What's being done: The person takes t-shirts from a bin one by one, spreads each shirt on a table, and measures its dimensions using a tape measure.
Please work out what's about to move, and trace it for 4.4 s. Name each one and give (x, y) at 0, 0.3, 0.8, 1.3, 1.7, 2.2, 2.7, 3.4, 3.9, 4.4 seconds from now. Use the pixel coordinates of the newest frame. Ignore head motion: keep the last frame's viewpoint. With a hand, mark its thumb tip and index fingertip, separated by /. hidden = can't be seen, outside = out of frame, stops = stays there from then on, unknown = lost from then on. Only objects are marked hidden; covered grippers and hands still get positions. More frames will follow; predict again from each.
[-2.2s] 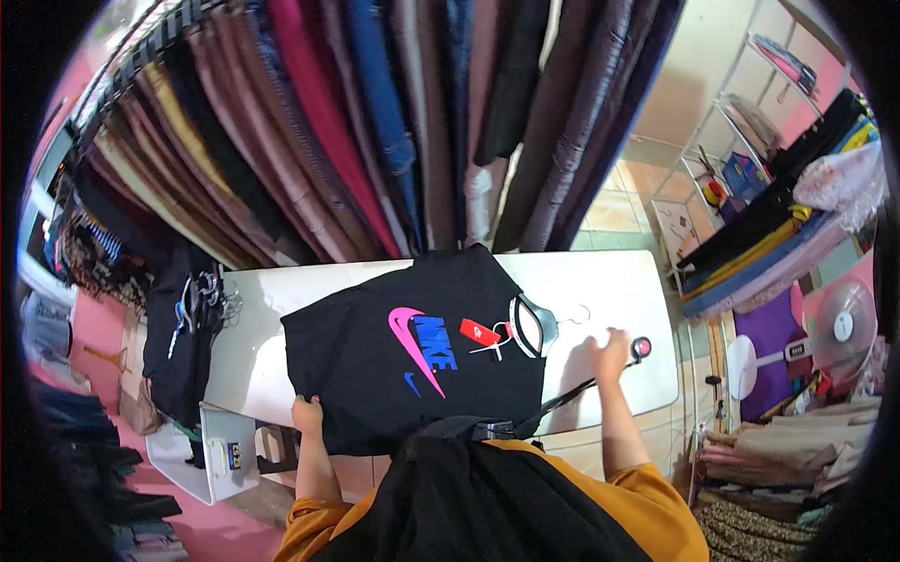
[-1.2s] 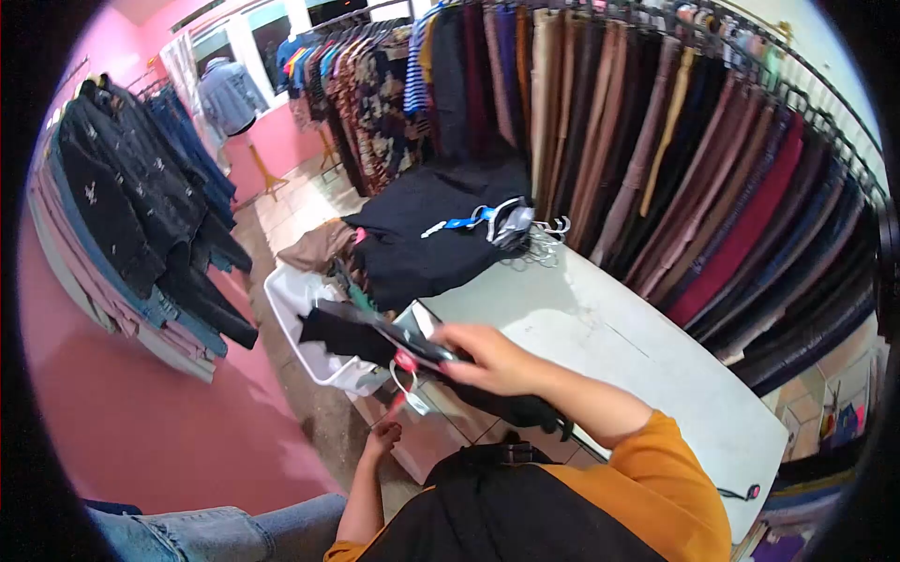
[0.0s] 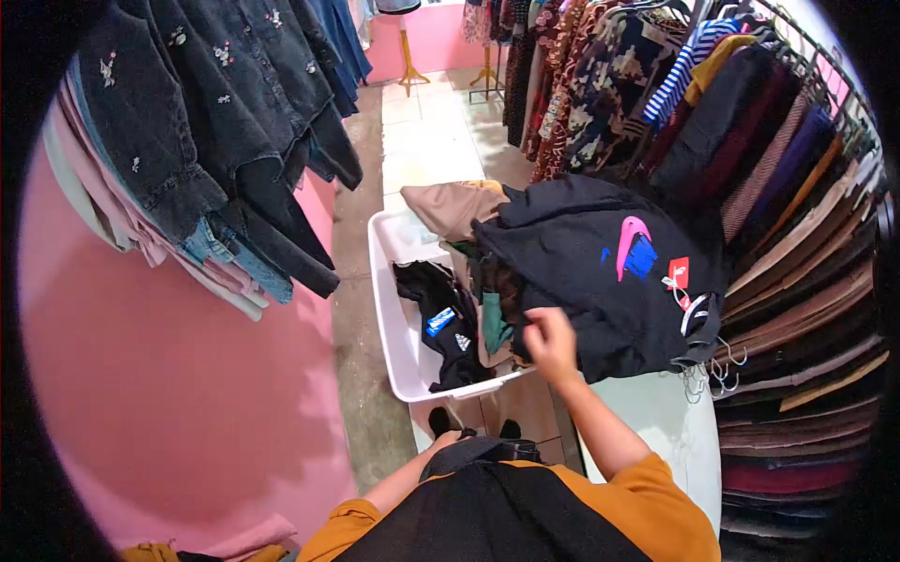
black Adidas t-shirt on hanger: (444, 323) (437, 317) (433, 322) (438, 304) (644, 526) outside (651, 525) (645, 507) stops
left hand: (472, 447)/(466, 443) (390, 444)/(390, 450) (337, 430)/(340, 433) (358, 323)/(355, 306) (527, 448)/(429, 378) outside/(621, 561) (651, 447)/(651, 422) (676, 474)/(697, 452) (663, 517)/(685, 499) (667, 549)/(688, 535)
right hand: (533, 331)/(533, 314) (450, 323)/(459, 308) (438, 309)/(443, 304) (510, 318)/(513, 306) outside unknown

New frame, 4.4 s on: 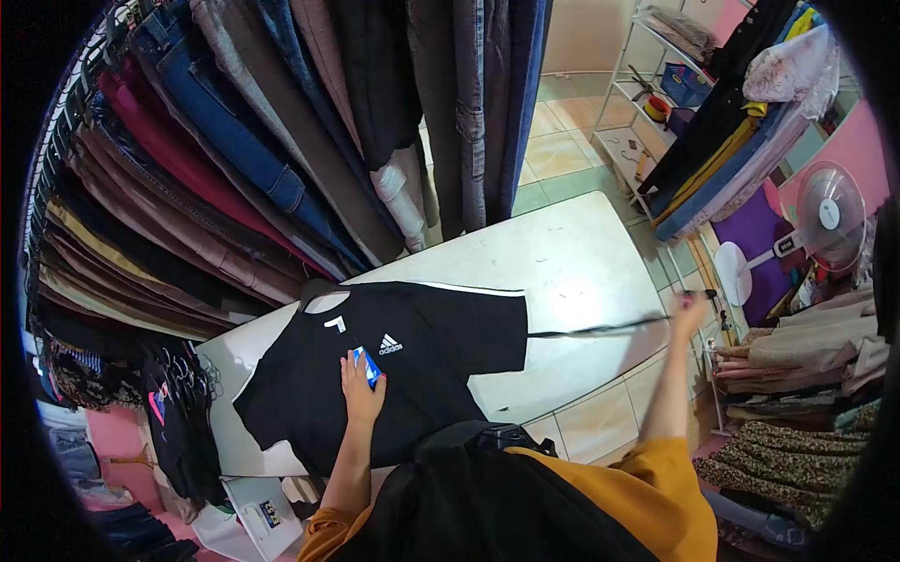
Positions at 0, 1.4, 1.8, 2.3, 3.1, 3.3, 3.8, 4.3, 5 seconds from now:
pink and black tape measure: (695, 298) (550, 313) (461, 311) (324, 325) (437, 370) (471, 372) (452, 374) (337, 320) (415, 382)
black Adidas t-shirt on hanger: (373, 377) (378, 373) (378, 373) (378, 373) (378, 373) (378, 373) (378, 373) (370, 373) (349, 399)
left hand: (381, 378)/(361, 351) (351, 295)/(352, 297) (291, 368)/(292, 369) (248, 431)/(248, 433) (289, 436)/(290, 435) (290, 432)/(291, 432) (294, 437)/(296, 436) (313, 467)/(305, 469) (239, 423)/(237, 423)
right hand: (678, 295)/(693, 290) (537, 319)/(548, 312) (451, 322)/(455, 308) (319, 337)/(321, 321) (439, 375)/(441, 359) (474, 373)/(478, 358) (449, 381)/(449, 365) (341, 335)/(337, 311) (412, 394)/(415, 370)

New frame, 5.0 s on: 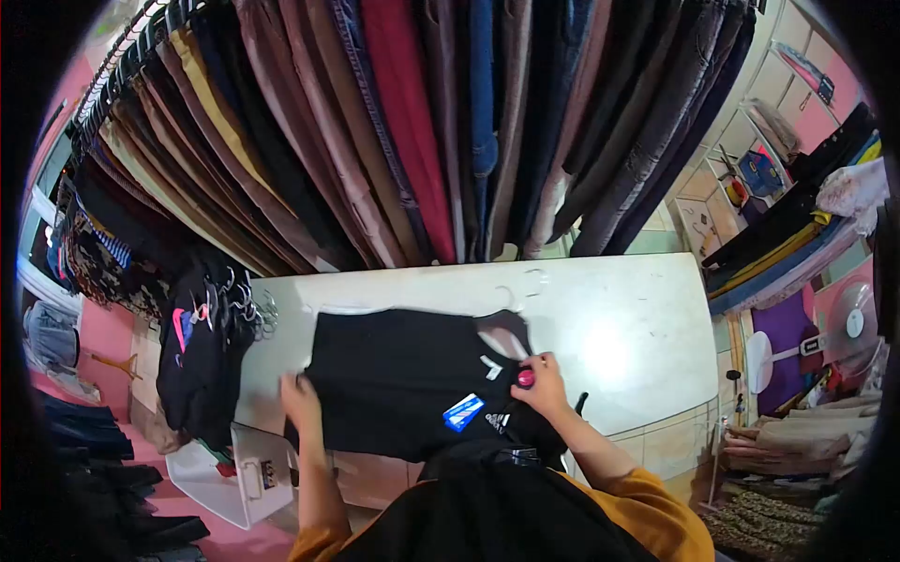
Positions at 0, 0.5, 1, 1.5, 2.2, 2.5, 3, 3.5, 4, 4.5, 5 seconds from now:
pink and black tape measure: (526, 378) (672, 376) (542, 390) (595, 362) (678, 344) (618, 377) (801, 351) (686, 349) stops
black Adidas t-shirt on hanger: (422, 382) (545, 350) (547, 350) (547, 350) (547, 350) (547, 350) (543, 348) (490, 358) (472, 375) (292, 481) outside
left hand: (301, 377)/(297, 375) (497, 367)/(477, 343) (485, 378)/(479, 361) (426, 378)/(430, 371) (394, 370)/(394, 368) (526, 379)/(525, 368) (497, 379)/(478, 345) (444, 403)/(417, 374) (407, 439)/(377, 416) (343, 528)/(289, 509) (290, 560)/outside
right hand: (515, 389)/(525, 367) (661, 376)/(677, 368) (537, 403)/(538, 386) (590, 368)/(593, 360) (665, 346)/(671, 340) (618, 391)/(619, 372) (791, 355)/(806, 341) (656, 342)/(668, 335) (574, 336)/(582, 326) outside unknown

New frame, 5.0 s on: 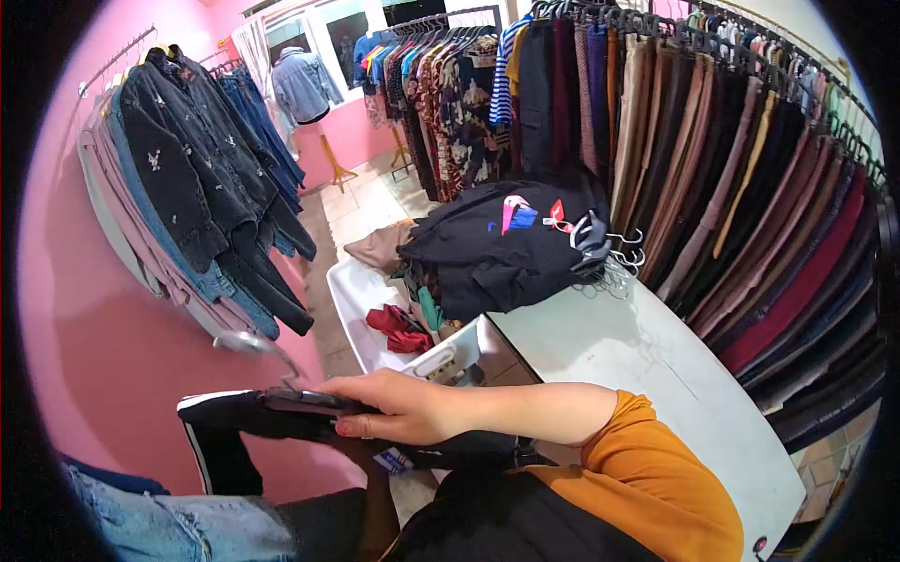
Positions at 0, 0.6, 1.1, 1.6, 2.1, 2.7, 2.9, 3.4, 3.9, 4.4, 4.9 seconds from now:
black Adidas t-shirt on hanger: (359, 438) (431, 210) (498, 241) stops
red t-shirt on hanger: (399, 329) (401, 324) (403, 320) (398, 323) (376, 283) (491, 271) (586, 349) (651, 510) (684, 432) (658, 436) (676, 437)
left hand: (385, 439)/(341, 440) (347, 192)/(321, 196) (389, 296)/(374, 296) (377, 295)/(382, 299) (337, 219)/(347, 218) (419, 263)/(383, 217) (504, 334)/(517, 295) (553, 479)/(583, 468) (639, 359)/(629, 341) unknown
right hand: (342, 429)/(311, 401) (545, 172)/(549, 183) (594, 281)/(618, 267) (461, 279)/(457, 272) (387, 294)/(393, 283) (573, 340)/(595, 328) (680, 490)/(704, 488) outside (768, 427)/(780, 419) (699, 458)/(718, 450) (751, 475)/(762, 474)

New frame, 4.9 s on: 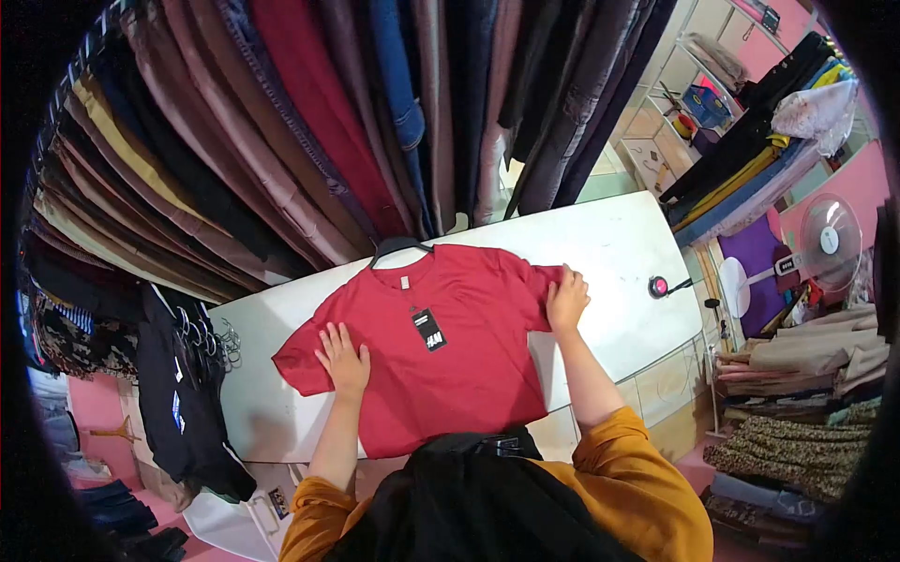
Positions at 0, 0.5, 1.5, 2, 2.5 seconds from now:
pink and black tape measure: (658, 287) (658, 287) (555, 306) (599, 284) (557, 282)
left hand: (367, 348)/(344, 324) (527, 349)/(523, 313) (526, 298)/(530, 296) (438, 256)/(438, 257) (366, 315)/(366, 314)
right hand: (553, 283)/(566, 267) (598, 268)/(603, 263) (559, 315)/(553, 299) (591, 288)/(596, 281) (549, 292)/(549, 276)

